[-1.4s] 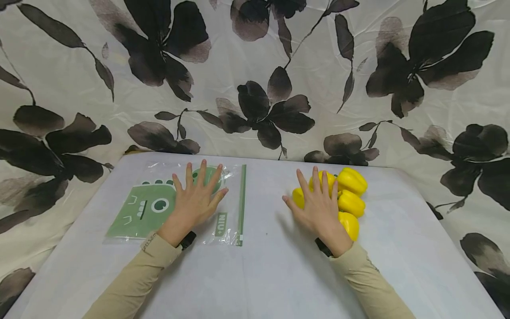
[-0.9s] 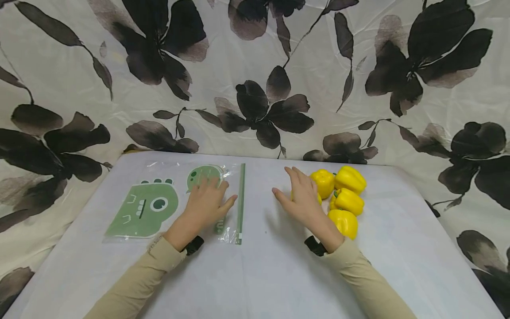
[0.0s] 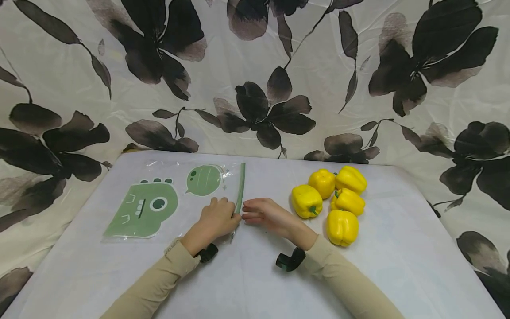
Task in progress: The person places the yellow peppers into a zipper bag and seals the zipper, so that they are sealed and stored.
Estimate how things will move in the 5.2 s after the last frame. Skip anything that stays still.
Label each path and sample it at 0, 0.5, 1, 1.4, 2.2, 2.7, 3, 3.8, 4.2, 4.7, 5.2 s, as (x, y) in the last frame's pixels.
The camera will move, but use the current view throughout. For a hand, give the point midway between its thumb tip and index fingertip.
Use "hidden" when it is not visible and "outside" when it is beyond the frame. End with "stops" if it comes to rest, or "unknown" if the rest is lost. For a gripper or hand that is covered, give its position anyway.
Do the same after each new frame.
yellow bell pepper: (307, 201) (307, 201) (307, 201) (307, 201) (307, 201) (307, 201) (302, 206) (296, 191) (272, 175) (246, 186) (237, 181)
left hand: (227, 217) (228, 211) (228, 222) (232, 215) (238, 211) (234, 209) (232, 210) (231, 212) (231, 212) (234, 218) (237, 216)
right hand: (238, 205) (233, 209) (233, 213) (235, 213) (239, 207) (287, 175) (298, 198) (294, 190) (270, 176) (243, 185) (236, 182)

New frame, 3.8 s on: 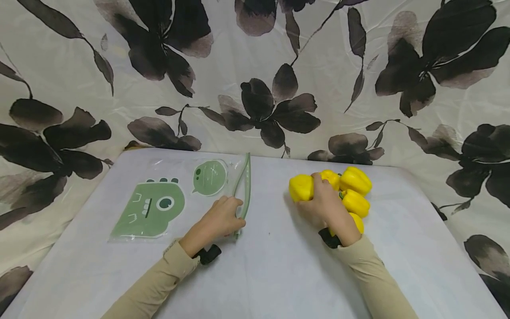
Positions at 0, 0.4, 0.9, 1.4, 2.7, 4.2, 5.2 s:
yellow bell pepper: (302, 189) (279, 172) (250, 183) (240, 178) (236, 177) stops
yellow bell pepper: (329, 180) (329, 180) (329, 180) (329, 180) (329, 180) (291, 185) (287, 175)
right hand: (297, 189) (274, 174) (246, 183) (239, 180) (244, 177) (284, 184) (278, 178)

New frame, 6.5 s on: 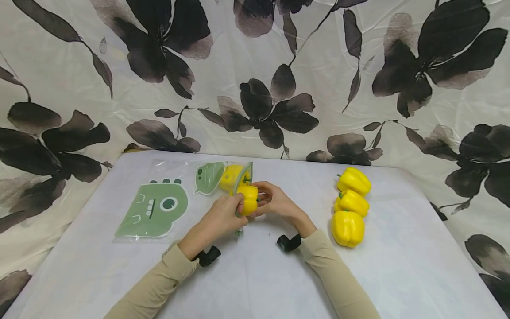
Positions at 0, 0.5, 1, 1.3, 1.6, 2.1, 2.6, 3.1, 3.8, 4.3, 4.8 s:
yellow bell pepper: (246, 199) (238, 193) (231, 194) (229, 193) (233, 188) stops
right hand: (243, 198) (237, 195) (235, 194) (237, 192) (244, 179) (241, 184) (248, 181) (247, 185) (242, 196) (245, 178) (244, 173)

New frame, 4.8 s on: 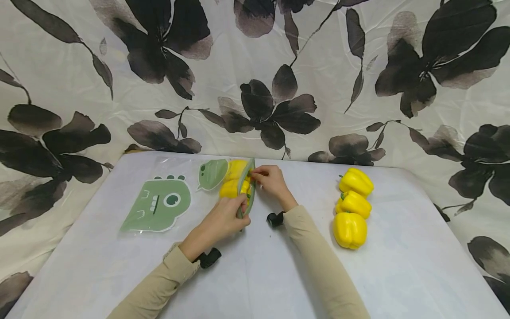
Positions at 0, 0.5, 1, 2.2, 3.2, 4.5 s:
yellow bell pepper: (350, 230) (350, 230) (350, 230) (348, 237) (324, 203) (262, 194)
right hand: (245, 173) (249, 173) (285, 167) (340, 236) (309, 202) (253, 194)

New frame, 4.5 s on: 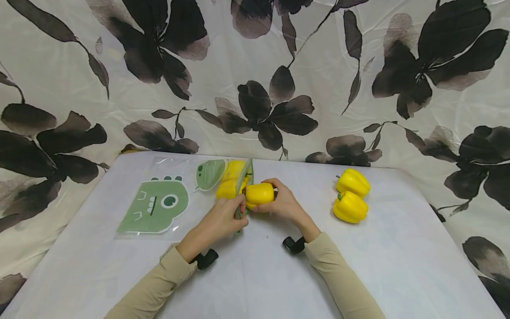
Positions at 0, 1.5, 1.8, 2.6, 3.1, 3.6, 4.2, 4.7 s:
yellow bell pepper: (259, 195) (240, 195) (237, 194) (225, 192) stops
right hand: (251, 194) (240, 197) (244, 196) (236, 198) (241, 186) (246, 185) (247, 185) (243, 192)

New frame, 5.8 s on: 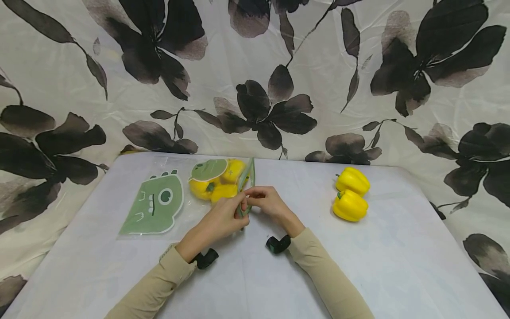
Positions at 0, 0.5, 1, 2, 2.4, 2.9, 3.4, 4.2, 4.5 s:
yellow bell pepper: (350, 206) (350, 206) (350, 206) (342, 203) (328, 176) (304, 156) (266, 175) (252, 180) (245, 178)
right hand: (237, 197) (258, 186) (319, 173) (330, 197) (320, 169) (300, 152) (262, 171) (246, 177) (242, 174)

